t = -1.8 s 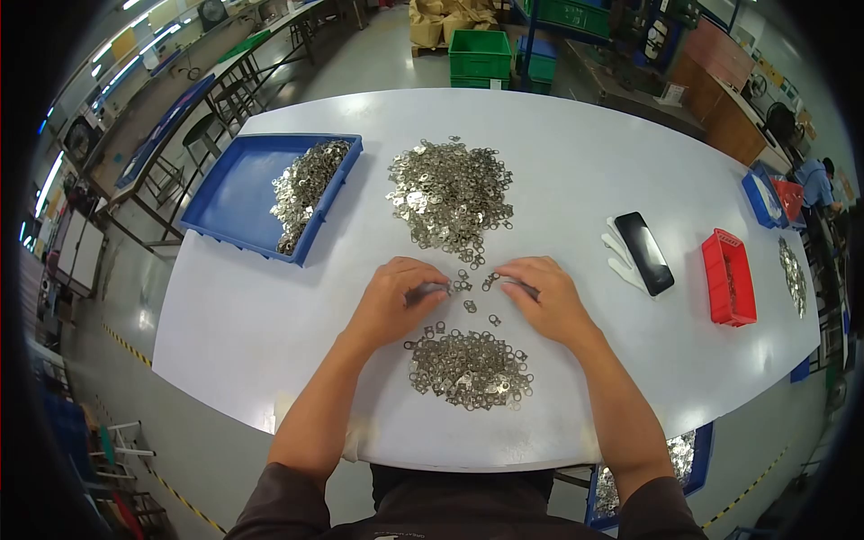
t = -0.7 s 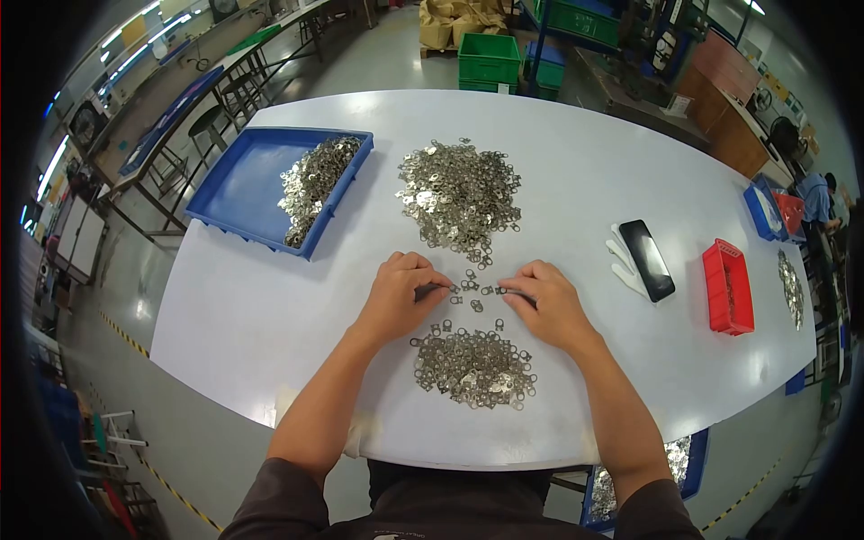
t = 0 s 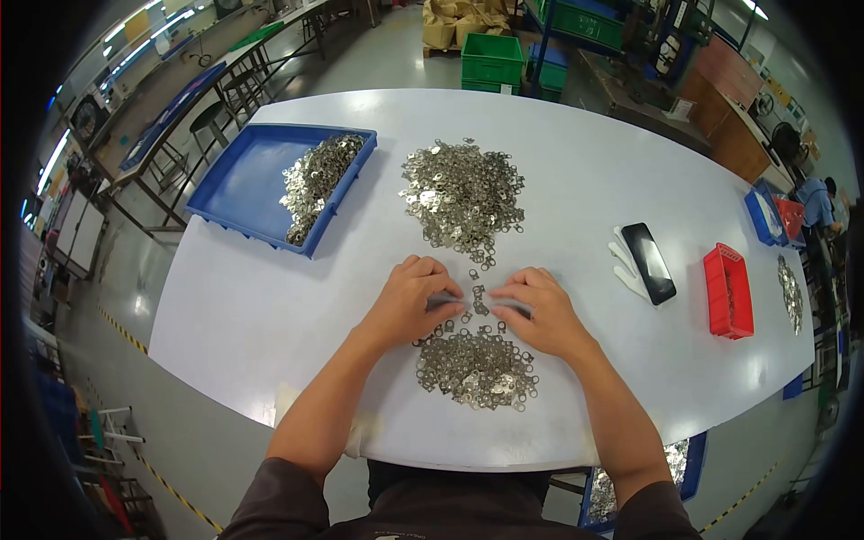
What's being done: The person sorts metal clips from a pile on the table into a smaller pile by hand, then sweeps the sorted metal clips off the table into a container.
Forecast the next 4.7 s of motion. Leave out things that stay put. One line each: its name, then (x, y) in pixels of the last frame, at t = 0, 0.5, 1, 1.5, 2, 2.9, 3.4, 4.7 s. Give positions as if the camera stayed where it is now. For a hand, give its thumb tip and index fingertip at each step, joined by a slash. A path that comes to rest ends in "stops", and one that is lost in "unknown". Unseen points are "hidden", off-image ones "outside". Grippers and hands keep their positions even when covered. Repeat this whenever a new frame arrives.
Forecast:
left hand: (458, 312)/(460, 294) (475, 303)/(473, 275) (456, 283)/(455, 255) (434, 272)/(434, 263) (457, 297)/(459, 286) (437, 285)/(440, 278) (442, 308)/(441, 300) (432, 290)/(433, 281)
right hand: (497, 313)/(493, 295) (490, 293)/(488, 263) (493, 288)/(493, 256) (500, 291)/(497, 273) (497, 291)/(490, 275) (515, 281)/(509, 277) (512, 308)/(509, 303) (507, 295)/(503, 277)

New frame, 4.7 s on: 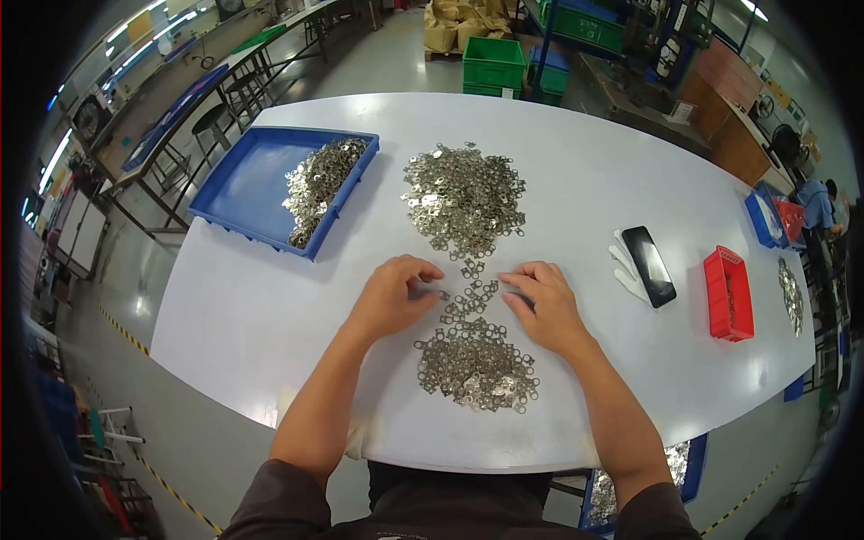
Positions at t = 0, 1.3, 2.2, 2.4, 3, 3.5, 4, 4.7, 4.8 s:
small pile of metal clips: (477, 370) (477, 370) (477, 370) (477, 370) (477, 370) (474, 365) (482, 374) (610, 374) (640, 374)
left hand: (434, 293)/(435, 284) (442, 287)/(443, 276) (463, 318)/(466, 301) (465, 312)/(465, 300) (448, 296)/(448, 290) (453, 315)/(459, 306) (469, 397)/(467, 310) (601, 390)/(612, 330) (629, 387)/(649, 332)
right hand: (507, 298)/(503, 280) (514, 295)/(508, 277) (493, 326)/(491, 313) (493, 324)/(489, 308) (512, 298)/(502, 277) (491, 323)/(474, 303) (475, 344)/(463, 325) (607, 342)/(599, 341) (640, 342)/(631, 344)

